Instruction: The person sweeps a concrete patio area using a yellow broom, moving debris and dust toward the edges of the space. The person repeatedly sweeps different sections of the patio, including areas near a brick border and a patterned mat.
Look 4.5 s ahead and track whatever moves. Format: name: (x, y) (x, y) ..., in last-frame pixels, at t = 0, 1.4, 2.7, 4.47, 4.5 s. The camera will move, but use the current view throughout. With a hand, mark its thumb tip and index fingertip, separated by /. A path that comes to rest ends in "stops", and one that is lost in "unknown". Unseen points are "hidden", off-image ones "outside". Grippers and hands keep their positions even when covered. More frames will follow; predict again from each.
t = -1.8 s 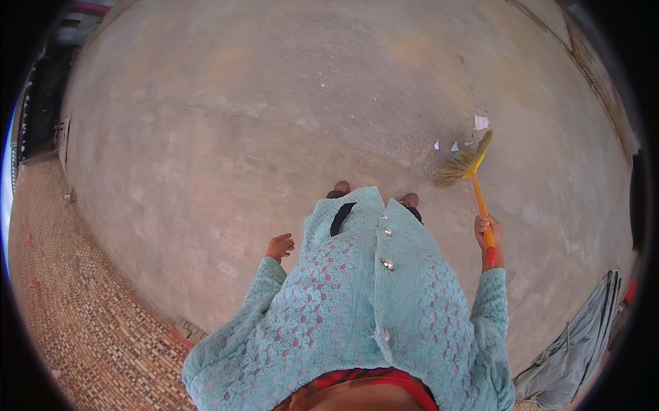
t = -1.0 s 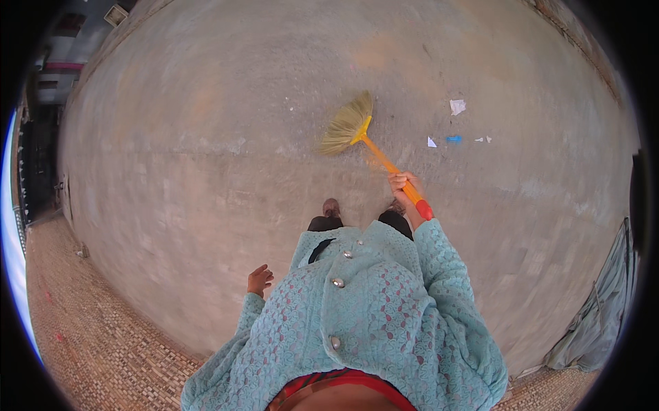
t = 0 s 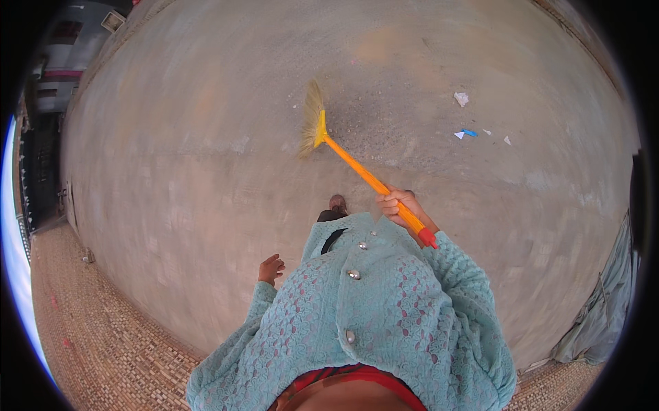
yellow broom with orange handle: (348, 159) (362, 127) (375, 132) (486, 122) (482, 119)
left hand: (279, 261)/(279, 255) (272, 254)/(272, 246) (261, 223)/(261, 216) (269, 227)/(270, 220) (269, 226)/(269, 219)
right hand: (389, 198)/(381, 185) (398, 164)/(392, 156) (408, 169)/(403, 163) (487, 178)/(485, 164) (484, 181)/(482, 164)

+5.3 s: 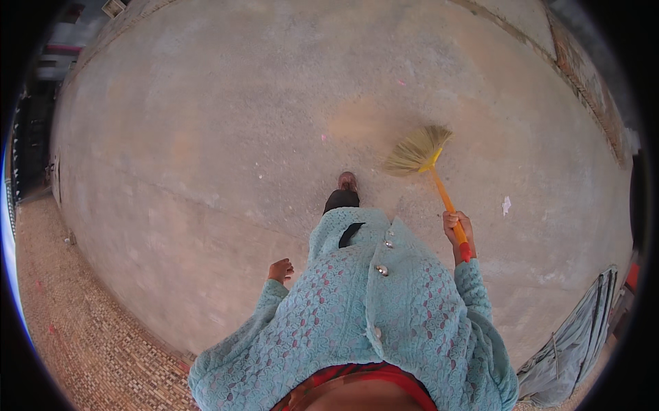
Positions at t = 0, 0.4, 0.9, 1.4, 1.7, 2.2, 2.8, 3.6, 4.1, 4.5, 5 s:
yellow broom with orange handle: (437, 181) (464, 157) (404, 141) (495, 184) (472, 155) (416, 182) (479, 148) (470, 148) (480, 129) (397, 100) (491, 169)
left hand: (290, 264)/(292, 258) (280, 218)/(279, 213) (285, 250)/(284, 243) (292, 233)/(293, 225) (290, 241)/(292, 237) (287, 240)/(287, 233) (294, 238)/(294, 230) (282, 245)/(283, 237) (276, 236)/(278, 230) (298, 240)/(300, 235) (293, 185)/(294, 180)
right hand: (453, 213)/(451, 211) (473, 228)/(473, 208) (431, 173)/(426, 172) (496, 219)/(495, 212) (483, 226)/(479, 204) (443, 218)/(435, 211) (481, 208)/(483, 190) (486, 179)/(483, 177) (489, 193)/(485, 176) (428, 129)/(423, 126) (493, 199)/(492, 195)

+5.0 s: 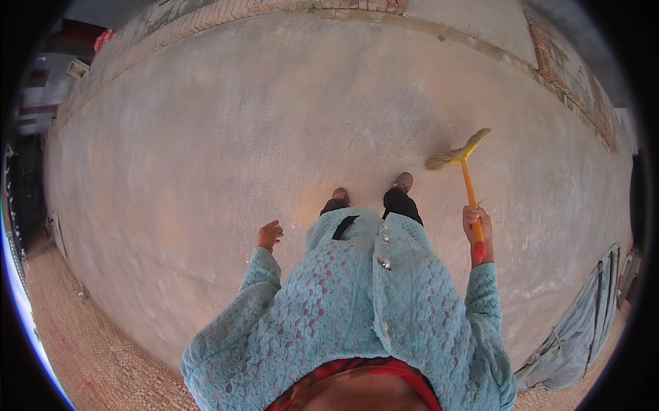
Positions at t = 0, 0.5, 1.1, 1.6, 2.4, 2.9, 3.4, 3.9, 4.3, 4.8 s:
yellow broom with orange handle: (467, 180) (367, 159) (451, 179) (440, 132) (310, 85) (473, 111) (418, 102) (412, 90) (498, 133) (405, 117)
left hand: (278, 229)/(279, 224) (269, 244)/(270, 236) (255, 246)/(256, 241) (282, 240)/(284, 236) (288, 294)/(289, 289) (286, 242)/(288, 236) (287, 236)/(289, 228) (284, 247)/(284, 245) (288, 226)/(289, 221) (288, 221)/(289, 218)
right hand: (474, 210)/(472, 206) (406, 211)/(396, 195) (455, 213)/(455, 205) (465, 196)/(460, 191) (335, 92)/(329, 93) (491, 138)/(488, 136) (459, 159)/(457, 160) (437, 118)/(432, 116) (499, 167)/(498, 164) (427, 146)/(423, 146)

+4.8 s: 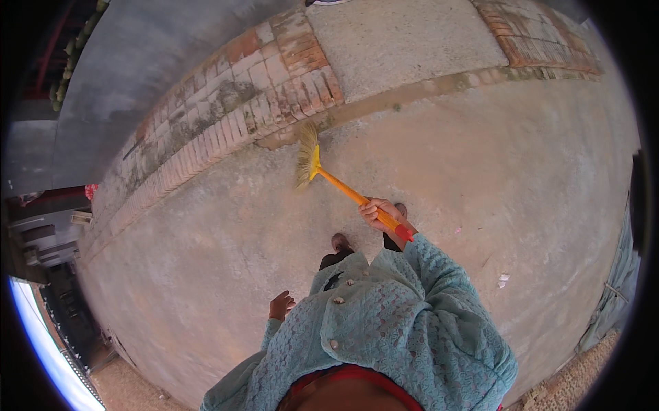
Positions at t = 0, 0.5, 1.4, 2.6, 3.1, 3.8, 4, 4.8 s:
yellow broom with orange handle: (340, 185) (462, 150) (433, 122) (528, 82) outside outside (476, 14) outside
left hand: (290, 298)/(291, 293) (297, 283)/(296, 274) (310, 234)/(312, 233) (358, 139)/(354, 140) (372, 89)/(370, 92) (395, 110)/(392, 113) (392, 102)/(388, 102) (395, 86)/(388, 90)
right hand: (370, 203)/(366, 204) (480, 180)/(477, 179) (463, 144)/(460, 144) (536, 98)/(534, 98) (503, 27)/(494, 24) (472, 14)/(467, 12) (497, 34)/(494, 35) (476, 7)/(475, 8)

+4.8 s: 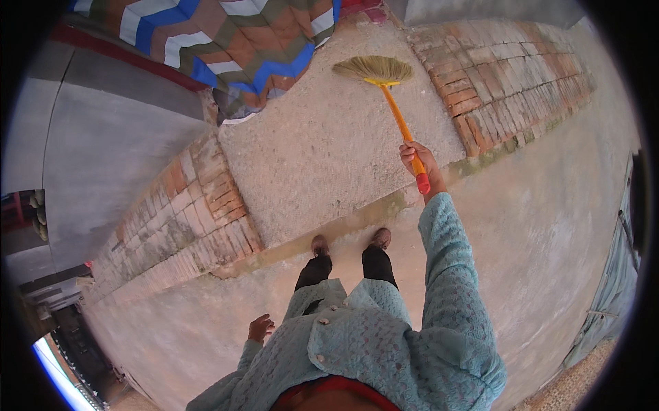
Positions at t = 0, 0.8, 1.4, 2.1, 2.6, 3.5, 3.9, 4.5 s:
yellow broom with orange handle: (397, 115) (406, 226) (403, 234) (424, 268) (403, 238) (446, 294) (395, 288) (475, 290)
left hand: (271, 321)/(270, 313) (251, 266)/(252, 259) (269, 304)/(269, 297) (268, 289)/(269, 282) (273, 300)/(274, 293) (275, 281)/(276, 274) (272, 283)/(273, 274) (276, 276)/(278, 268)
right hand: (407, 143)/(406, 145) (401, 305)/(408, 284) (418, 291)/(417, 284) (445, 287)/(441, 278) (426, 300)/(414, 276) (437, 342)/(441, 330) (409, 332)/(406, 324) (450, 325)/(461, 311)

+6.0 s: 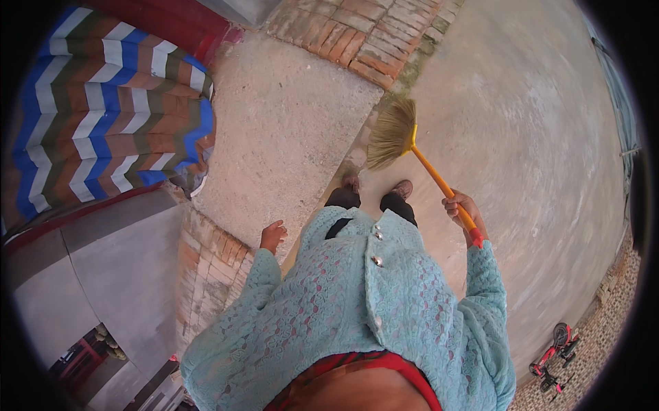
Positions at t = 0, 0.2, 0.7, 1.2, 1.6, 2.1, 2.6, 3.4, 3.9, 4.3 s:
yellow broom with orange handle: (428, 166) (471, 136) (431, 126) (471, 116) (434, 166) (494, 161) (485, 185) (463, 61) (508, 81) (478, 109)
left hand: (284, 230)/(283, 223) (289, 245)/(288, 240) (294, 246)/(294, 241) (293, 246)/(294, 242) (295, 229)/(294, 222) (300, 220)/(300, 213) (306, 196)/(304, 188) (332, 154)/(331, 154) (327, 127)/(327, 128) (329, 116)/(331, 116)
right hand: (449, 200)/(445, 188) (474, 179)/(476, 164) (460, 152)/(453, 145) (466, 159)/(472, 144) (452, 212)/(450, 196) (485, 215)/(493, 197) (489, 234)/(491, 216) (484, 88)/(480, 85) (509, 124)/(510, 118) (486, 145)/(483, 140)

